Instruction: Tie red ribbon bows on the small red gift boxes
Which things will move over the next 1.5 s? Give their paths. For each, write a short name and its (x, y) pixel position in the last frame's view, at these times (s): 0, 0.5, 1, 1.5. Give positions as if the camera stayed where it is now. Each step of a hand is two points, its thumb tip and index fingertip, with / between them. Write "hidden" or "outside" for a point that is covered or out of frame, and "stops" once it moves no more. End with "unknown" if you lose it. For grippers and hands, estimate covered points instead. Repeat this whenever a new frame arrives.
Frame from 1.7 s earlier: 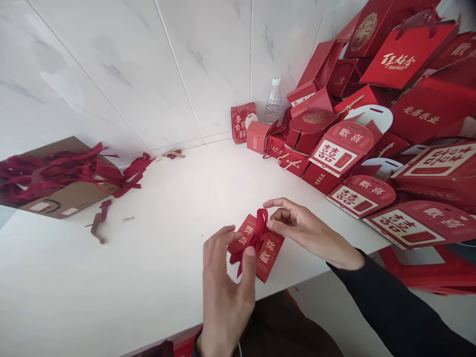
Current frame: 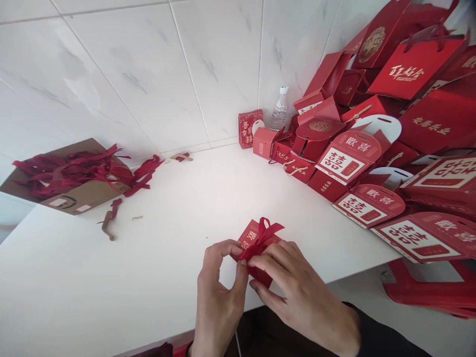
small red gift box: (260, 250) (259, 247) (259, 260) (260, 260)
red ribbon bow: (259, 243) (258, 244) (257, 253) (257, 256)
left hand: (243, 257)/(241, 255) (235, 250)/(236, 246) (242, 262)/(246, 261) (237, 273)/(242, 272)
right hand: (259, 274)/(250, 271) (256, 271)/(250, 277) (264, 223)/(265, 224) (260, 222)/(268, 234)

